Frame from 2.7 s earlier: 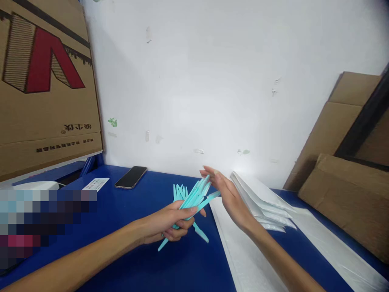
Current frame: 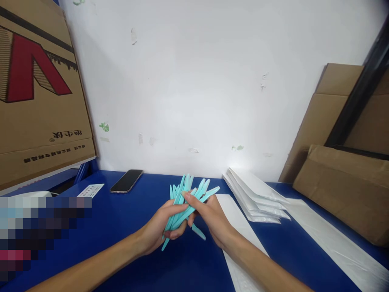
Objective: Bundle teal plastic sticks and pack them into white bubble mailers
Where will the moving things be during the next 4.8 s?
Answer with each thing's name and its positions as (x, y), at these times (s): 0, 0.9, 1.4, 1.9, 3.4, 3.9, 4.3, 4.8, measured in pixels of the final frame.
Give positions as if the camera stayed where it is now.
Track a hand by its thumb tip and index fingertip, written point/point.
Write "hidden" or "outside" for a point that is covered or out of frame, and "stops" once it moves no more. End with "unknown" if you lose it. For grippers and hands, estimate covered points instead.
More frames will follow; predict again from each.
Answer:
bundle of teal plastic sticks: (184, 207) (186, 205) (183, 197) (183, 196) (181, 197) (183, 200) (185, 203) (188, 207)
single teal plastic stick: (197, 230) (197, 230) (197, 230) (192, 225) (199, 188) (204, 184) (207, 182) hidden
left hand: (190, 202)/(193, 217) (191, 197)/(196, 220) (188, 194)/(185, 210) (188, 195)/(185, 212) (186, 194)/(185, 213) (188, 197)/(188, 216) (191, 201)/(189, 216) (195, 208)/(191, 227)
right hand: (187, 192)/(185, 206) (189, 190)/(192, 209) (185, 205)/(182, 201) (193, 231)/(198, 223) (220, 163)/(210, 173) (224, 161)/(215, 171) (227, 161)/(218, 171) (206, 172)/(200, 174)

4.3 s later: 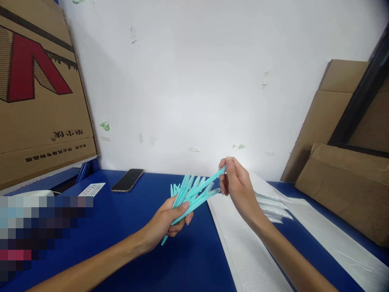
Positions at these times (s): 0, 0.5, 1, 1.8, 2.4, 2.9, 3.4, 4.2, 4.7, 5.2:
bundle of teal plastic sticks: (186, 202) (189, 206) (187, 206) (184, 196) (193, 217) (186, 214) (187, 212) (177, 200) (181, 197) (183, 206)
white bubble mailer: (244, 249) (244, 249) (244, 249) (244, 249) (244, 249) (244, 249) (244, 249) (244, 252) (210, 245) (227, 250)
left hand: (192, 200)/(190, 216) (196, 207)/(192, 227) (195, 205)/(193, 218) (188, 195)/(183, 210) (207, 237)/(206, 226) (201, 234)/(199, 228) (201, 219)/(194, 228) (185, 199)/(181, 213) (175, 194)/(171, 202) (171, 199)/(172, 200)
right hand: (228, 160)/(219, 170) (207, 171)/(201, 173) (201, 181)/(196, 182) (207, 174)/(192, 186) (173, 218)/(175, 225) (167, 220)/(171, 227) (182, 198)/(180, 185) (214, 200)/(210, 185) (207, 191)/(201, 187) (205, 194)/(200, 196)

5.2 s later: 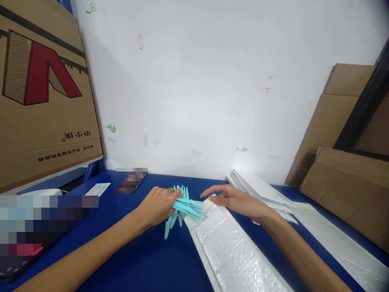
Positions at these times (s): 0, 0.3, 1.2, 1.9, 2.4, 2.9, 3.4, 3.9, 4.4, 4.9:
bundle of teal plastic sticks: (187, 207) (189, 216) (187, 214) (187, 205) (187, 208) (189, 211) (185, 203) (185, 200) (189, 214) (188, 217)
white bubble mailer: (231, 251) (242, 256) (235, 260) (224, 258) (226, 259) (220, 259) (212, 255) (211, 255) (216, 264) (222, 264)
left hand: (175, 200)/(176, 201) (180, 205)/(178, 207) (176, 201)/(182, 199) (168, 196)/(178, 192) (170, 197)/(179, 193) (169, 200)/(179, 199) (169, 196)/(176, 193) (165, 195)/(174, 192) (168, 201)/(180, 198) (171, 200)/(183, 202)
right hand: (209, 196)/(203, 198) (204, 200)/(199, 202) (203, 210)/(194, 206) (203, 204)/(198, 198) (201, 205)/(198, 202) (201, 203)/(199, 203) (205, 214)/(201, 197) (208, 224)/(207, 219) (214, 238)/(209, 231) (212, 232)/(207, 226)

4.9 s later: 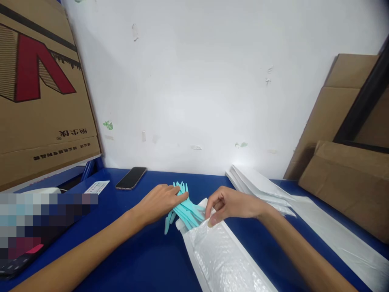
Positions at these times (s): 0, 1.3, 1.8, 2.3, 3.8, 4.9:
bundle of teal plastic sticks: (187, 213) (185, 216) (187, 224) (185, 227) hidden hidden
white bubble mailer: (222, 257) (226, 256) (224, 264) (224, 257) (212, 192) (192, 237)
left hand: (170, 196)/(182, 198) (178, 203)/(188, 203) (174, 204)/(197, 194) (177, 209)/(201, 205) (202, 213)/(209, 199) (183, 186)/(183, 185)
right hand: (211, 226)/(206, 221) (199, 215)/(200, 213) (195, 236)/(195, 238) (192, 223)/(189, 222) (232, 162)/(221, 164) (210, 185)/(201, 184)

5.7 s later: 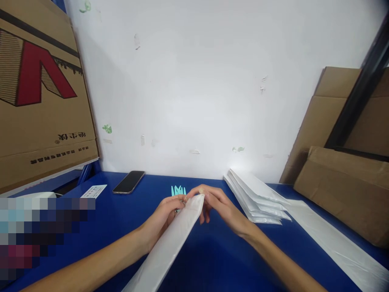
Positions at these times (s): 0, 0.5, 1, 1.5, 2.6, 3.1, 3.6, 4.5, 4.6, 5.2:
bunch of teal plastic sticks: (178, 192) (178, 192) (178, 192) (178, 192) (168, 211) (157, 209) (165, 209) (163, 192) stops
white bubble mailer: (167, 246) (169, 249) (231, 221) (223, 204) stops
left hand: (187, 204)/(192, 206) (191, 213)/(191, 211) (160, 178)/(161, 173) (154, 184)/(159, 175) (164, 192)/(168, 198) (158, 184)/(163, 190) (171, 219)/(189, 195) (177, 203)/(180, 207) (179, 202)/(181, 206) (181, 203)/(183, 206)
right hand: (203, 190)/(188, 200) (199, 216)/(193, 218) (211, 166)/(212, 170) (208, 177)/(209, 171) (172, 203)/(182, 204) (168, 231)/(169, 219) unknown

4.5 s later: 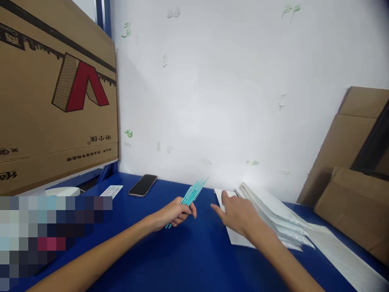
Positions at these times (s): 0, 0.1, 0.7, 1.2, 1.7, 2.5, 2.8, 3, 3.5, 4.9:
bunch of teal plastic sticks: (188, 200) (187, 199) (188, 200) (195, 205) (194, 205) (193, 204) (193, 204) (192, 204) (193, 203) (198, 211)
small clear plastic cap: hidden hidden hidden (222, 238) (228, 244) (220, 216) (219, 208) (219, 206) (213, 226) (216, 228)
left hand: (192, 211)/(194, 216) (194, 211)/(195, 215) (196, 212)/(197, 215) (202, 210)/(208, 221) (203, 210)/(210, 214) (203, 207)/(209, 210) (202, 206)/(209, 211) (202, 206)/(209, 212) (203, 205)/(209, 210) (203, 213)/(211, 222)
right hand: (216, 203)/(222, 198) (219, 214)/(221, 206) (228, 228)/(233, 233) (224, 227)/(223, 229) (224, 244)/(228, 244) (219, 211)/(214, 208) (218, 203)/(216, 206) (218, 200)/(216, 203) (211, 219)/(210, 217) (212, 197)/(204, 197)

